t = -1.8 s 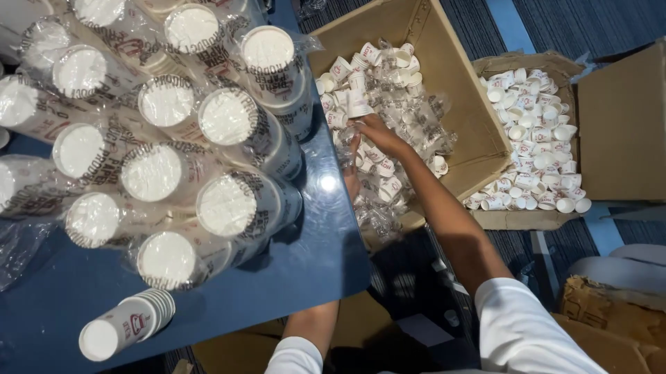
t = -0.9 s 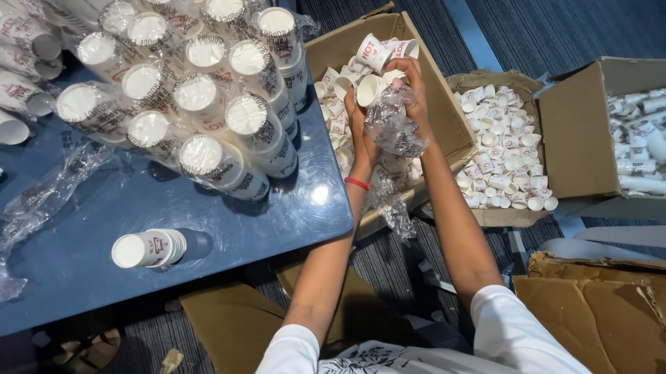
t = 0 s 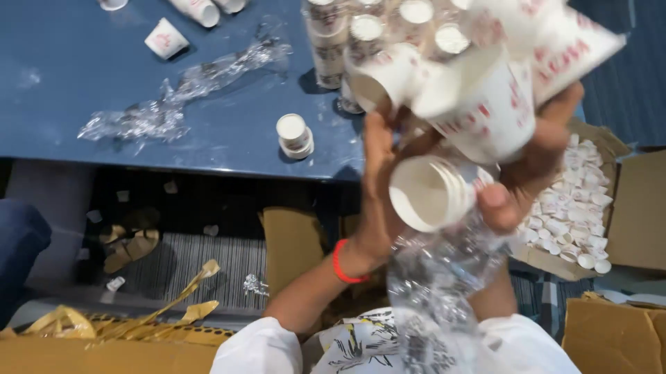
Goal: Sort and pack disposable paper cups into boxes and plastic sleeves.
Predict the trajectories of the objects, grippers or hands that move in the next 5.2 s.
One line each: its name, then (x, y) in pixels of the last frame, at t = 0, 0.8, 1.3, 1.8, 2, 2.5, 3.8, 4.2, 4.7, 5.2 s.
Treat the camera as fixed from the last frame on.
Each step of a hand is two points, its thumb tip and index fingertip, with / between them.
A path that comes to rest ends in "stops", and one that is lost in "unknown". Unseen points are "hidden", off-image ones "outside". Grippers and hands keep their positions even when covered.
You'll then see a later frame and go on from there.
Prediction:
clear printed plastic sleeve: (442, 291) (197, 61) (195, 88) (162, 60) stops
white paper cup with red print: hidden (257, 95) (257, 95) (257, 95) (257, 95) (257, 95) (227, 123) (251, 117) hidden hidden
short stack of paper cups: hidden (274, 60) (274, 60) (274, 60) (274, 60) (308, 73) (302, 94) (281, 111) hidden hidden
left hand: (442, 174)/(391, 95) (257, 54)/(213, 14) (206, 58)/(199, 36) (161, 100)/(136, 56) (227, 102)/(214, 79) (295, 112)/(293, 95) (263, 155)/(237, 136) (313, 144)/(268, 106) (331, 153)/(283, 104) (297, 115)/(287, 91)
right hand: (480, 181)/(502, 109) (279, 28)/outside (295, 126)/(286, 98) (330, 136)/(325, 120) (331, 137)/(325, 117) (346, 110)/(333, 91) (350, 132)/(371, 96) (314, 159)/(307, 94) (342, 148)/(328, 86) (313, 98)/(277, 56)

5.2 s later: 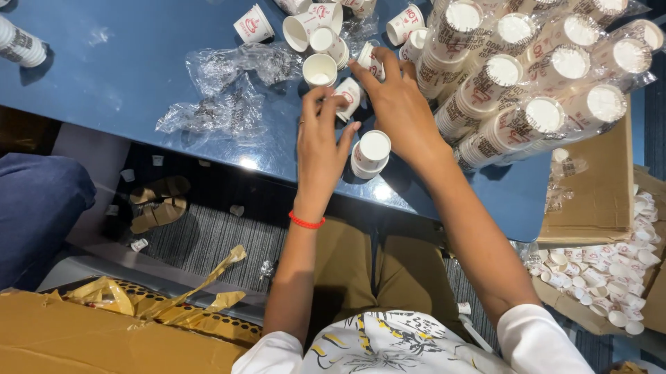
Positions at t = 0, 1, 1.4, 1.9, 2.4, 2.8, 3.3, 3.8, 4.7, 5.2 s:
tall stack of paper cups: (370, 154) (370, 154) (371, 148) (380, 154) (375, 150) (375, 150) (375, 150) (381, 138) (375, 145) (370, 139)
white paper cup with red print: (347, 98) (337, 129) (372, 139) hidden hidden hidden hidden hidden hidden hidden
short stack of paper cups: (371, 61) (367, 75) (407, 97) (383, 144) hidden hidden hidden hidden hidden hidden
short stack of paper cups: (319, 72) (319, 72) (319, 72) (319, 72) (316, 69) (313, 94) (343, 121) (395, 128) hidden hidden
short stack of paper cups: (328, 45) (328, 45) (328, 45) (328, 45) (326, 42) (348, 48) (383, 118) hidden hidden hidden
white paper cup with red print: (405, 24) (405, 24) (405, 24) (405, 24) (405, 24) (405, 24) (405, 24) (405, 24) (377, 51) (365, 63)
left hand: (358, 127)/(354, 102) (348, 140)/(317, 96) (386, 151)/(362, 115) (389, 164)/(370, 127) (333, 105)/(318, 63) (334, 106)/(313, 103) (334, 139)/(314, 114) (406, 146)/(379, 101) (382, 162)/(368, 123) (378, 158)/(366, 119)
right hand: (377, 112)/(352, 62) (356, 89)/(369, 56) (398, 106)/(414, 70) (377, 148)/(368, 110) (349, 66)/(329, 24) (345, 70)/(359, 38) (389, 138)/(402, 105) (387, 163)/(427, 93) (382, 39)/(385, 7) (367, 83)/(361, 71)

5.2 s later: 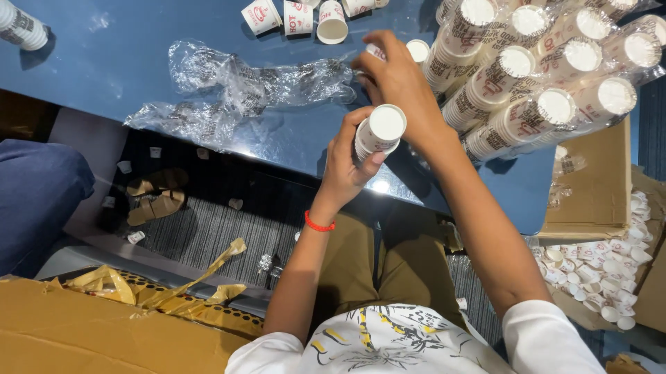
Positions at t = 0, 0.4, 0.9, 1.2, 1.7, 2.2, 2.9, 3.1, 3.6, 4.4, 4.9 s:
tall stack of paper cups: (378, 133) (376, 133) (379, 137) (382, 136) (382, 139) (379, 138) (380, 139) (380, 142) (382, 141) (390, 140) (393, 130)
crumpled clear plastic sleeve: (193, 119) (193, 119) (193, 119) (193, 119) (193, 119) (193, 119) (193, 119) (193, 119) (193, 119) (193, 119) (174, 92)
white paper cup with red print: (375, 55) (431, 82) (385, 130) (388, 128) hidden hidden hidden hidden hidden hidden hidden
white paper cup with red print: (416, 52) (416, 52) (416, 52) (416, 52) (416, 52) (437, 51) (419, 87) (406, 112) (434, 141) (415, 129) hidden
left hand: (385, 153)/(374, 113) (379, 153)/(372, 114) (381, 160)/(373, 112) (393, 156)/(379, 112) (392, 165)/(376, 118) (389, 162)/(372, 116) (388, 162)/(372, 116) (389, 164)/(373, 118) (393, 166)/(374, 120) (390, 161)/(374, 113) (257, 104)/(217, 75)
right hand: (374, 76)/(369, 63) (441, 75)/(421, 72) (396, 106)/(372, 116) (405, 88)/(373, 99) (388, 59)/(389, 45) (396, 57)/(400, 51) (390, 83)/(386, 69) (386, 108)/(384, 92) (419, 163)/(408, 130) (385, 144)/(398, 118) (410, 175)/(463, 142)

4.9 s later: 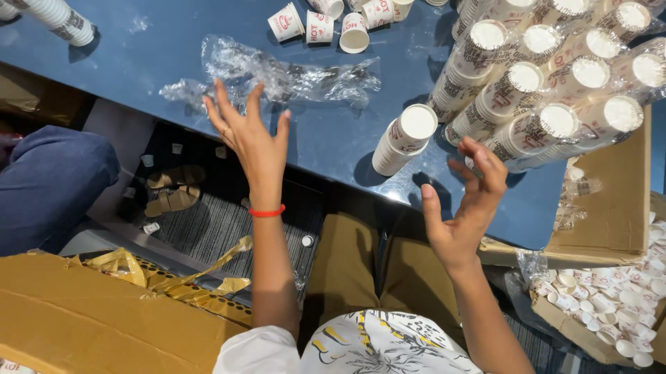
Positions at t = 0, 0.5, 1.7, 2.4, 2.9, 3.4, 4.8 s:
clear printed plastic sleeve: (291, 78) (291, 78) (336, 147) (383, 258) (422, 282) (414, 228) (402, 139)
crumpled clear plastic sleeve: (203, 96) (215, 75) (225, 83) stops
left hand: (278, 111)/(242, 82) (264, 101)/(232, 73) (317, 156)/(309, 137) (375, 214)/(374, 150) (371, 192)/(367, 181) (390, 153)/(402, 131) (396, 189)/(379, 188)
right hand: (421, 188)/(475, 159) (445, 223)/(468, 202) (437, 224)/(436, 218) (416, 210)/(418, 203) (441, 204)/(447, 194) (456, 150)/(461, 136) (410, 186)/(422, 187)

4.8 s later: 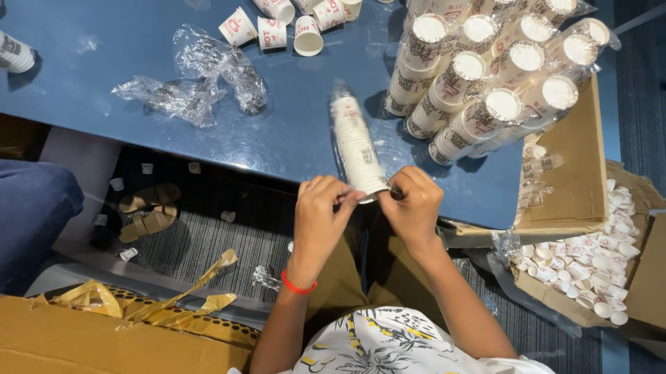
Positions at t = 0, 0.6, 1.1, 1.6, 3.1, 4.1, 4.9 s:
tall stack of paper cups: (357, 149) (358, 178) (370, 170) (364, 163) (410, 109) (414, 69) (414, 69)
clear printed plastic sleeve: (355, 143) (361, 180) (369, 171) (363, 164) (410, 109) (414, 69) (414, 69)
white paper cup with red print: (238, 27) (238, 27) (238, 27) (238, 27) (238, 27) (246, 27) (267, 32)
white paper cup with red print: (351, 8) (351, 8) (351, 8) (351, 8) (351, 8) (351, 8) outside
left hand: (363, 191)/(347, 192) (388, 215)/(367, 213) (380, 192)/(346, 160) (379, 178)/(370, 150) (404, 144)/(384, 98) (305, 45)/(267, 5) (312, 44)/(293, 30)
right hand: (378, 186)/(389, 186) (396, 192)/(412, 197) (426, 208)/(400, 190) (384, 188)/(380, 163) (422, 169)/(442, 150) (399, 166)/(398, 158) (320, 19)/outside

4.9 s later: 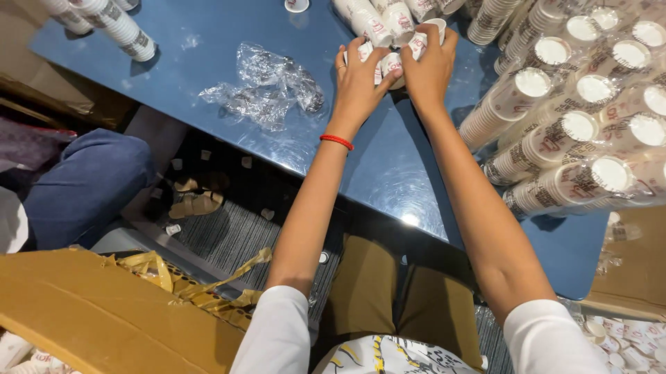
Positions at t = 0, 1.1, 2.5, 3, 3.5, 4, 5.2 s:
white paper cup with red print: (357, 54) (369, 163) (384, 156) (377, 153) (378, 154) (379, 154) (413, 192)
white paper cup with red print: (375, 66) (385, 173) (414, 180) (409, 175) (410, 178) (414, 179) (408, 218)
white paper cup with red print: (392, 70) (403, 200) hidden hidden hidden hidden hidden
white paper cup with red print: (416, 46) (411, 168) (423, 177) (423, 177) (423, 177) (462, 171) hidden
white paper cup with red print: (435, 30) (430, 147) (455, 185) (471, 190) (444, 203) (439, 196) (439, 196)
left hand: (396, 70)/(379, 54) (391, 183)/(391, 167) (374, 173)/(383, 155) (373, 170)/(377, 151) (372, 169)/(376, 151) (372, 167)/(373, 150) (367, 191)/(380, 184)
right hand: (406, 47)/(426, 25) (421, 150)/(429, 150) (429, 191)/(448, 170) (441, 189)/(466, 165) (417, 196)/(447, 158) (441, 177)/(460, 155) (449, 194)/(460, 174)

